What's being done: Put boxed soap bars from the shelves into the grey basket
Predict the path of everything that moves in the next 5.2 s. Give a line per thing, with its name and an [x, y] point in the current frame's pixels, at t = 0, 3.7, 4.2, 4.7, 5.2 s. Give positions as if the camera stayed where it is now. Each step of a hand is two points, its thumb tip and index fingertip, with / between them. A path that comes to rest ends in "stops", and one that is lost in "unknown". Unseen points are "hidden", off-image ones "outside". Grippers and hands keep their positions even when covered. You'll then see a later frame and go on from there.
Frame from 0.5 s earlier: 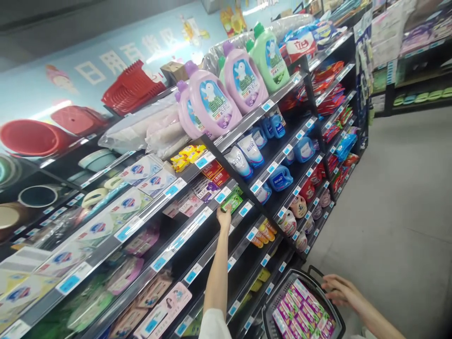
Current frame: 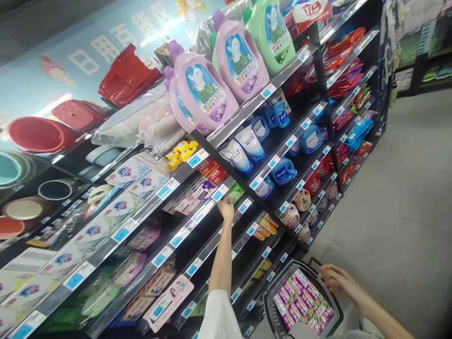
purple boxed soap bar: hidden [299, 276] [299, 276] [299, 275] [300, 285]
left hand: [233, 197]/[230, 194] outside outside outside outside
right hand: [323, 266]/[321, 270] [298, 284]/[303, 280] [299, 285]/[304, 281] [299, 279]/[303, 281] [299, 287]/[303, 288]

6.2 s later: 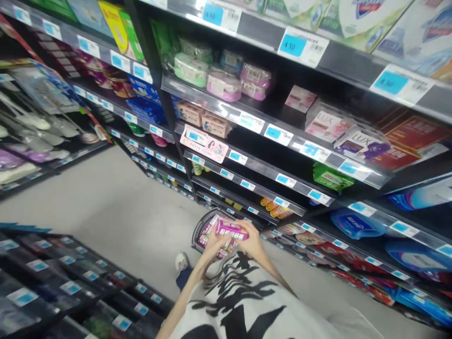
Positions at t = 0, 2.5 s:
purple boxed soap bar: [232, 230] [235, 242]
right hand: [234, 237]/[235, 224] [233, 259]/[236, 236]

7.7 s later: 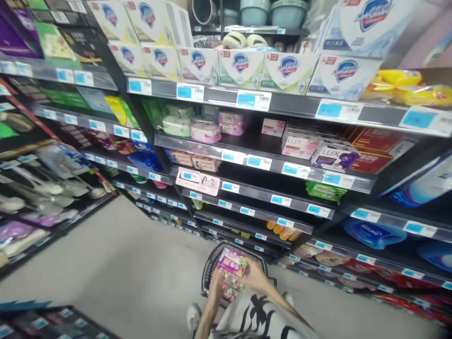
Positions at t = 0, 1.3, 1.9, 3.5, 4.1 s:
purple boxed soap bar: [232, 264] [266, 264] [272, 271] [282, 295] [266, 310]
left hand: [223, 269]/[226, 259] [261, 284]/[247, 246] [269, 292]/[254, 253] [284, 308]/[292, 278] [275, 332]/[267, 289]

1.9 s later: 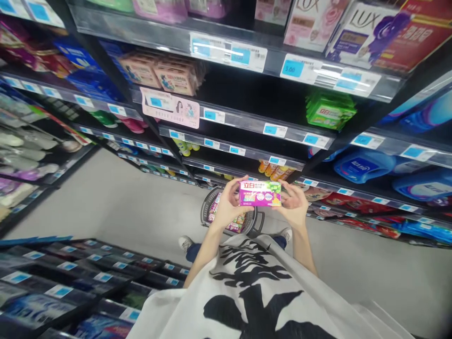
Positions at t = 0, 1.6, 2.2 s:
purple boxed soap bar: [260, 194] [268, 213] [253, 226]
left hand: [256, 209]/[242, 181] [270, 223]/[280, 199] [260, 238]/[255, 210]

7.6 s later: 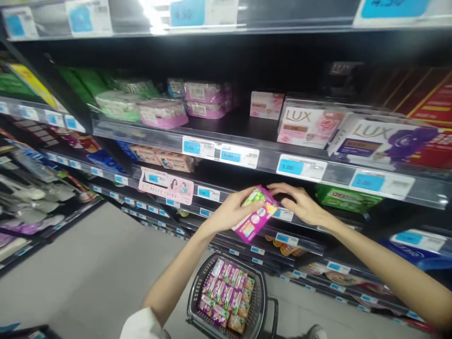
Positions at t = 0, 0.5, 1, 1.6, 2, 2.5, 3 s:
purple boxed soap bar: [254, 214] [275, 195] [274, 185] [281, 185] [267, 188] [261, 183] [261, 180]
left hand: [263, 205]/[262, 190] [276, 193]/[274, 175] [268, 177]/[260, 163] [277, 192]/[272, 173] [273, 194]/[266, 169] [263, 193]/[254, 168] [268, 191]/[255, 165]
right hand: [275, 202]/[265, 190] [279, 190]/[274, 179] [278, 190]/[279, 168] [281, 189]/[280, 175] [273, 198]/[269, 185] [270, 205]/[253, 195] [267, 204]/[270, 177]

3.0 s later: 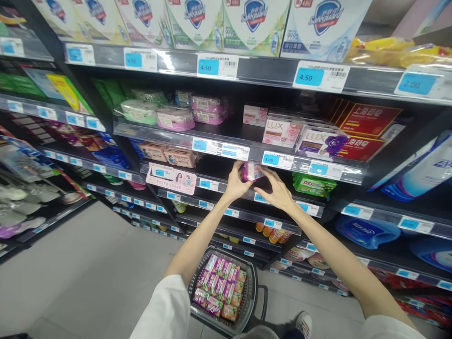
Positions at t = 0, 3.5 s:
left hand: [257, 179]/[247, 161] [263, 199]/[251, 191]
right hand: [256, 189]/[258, 168] [253, 201]/[258, 182]

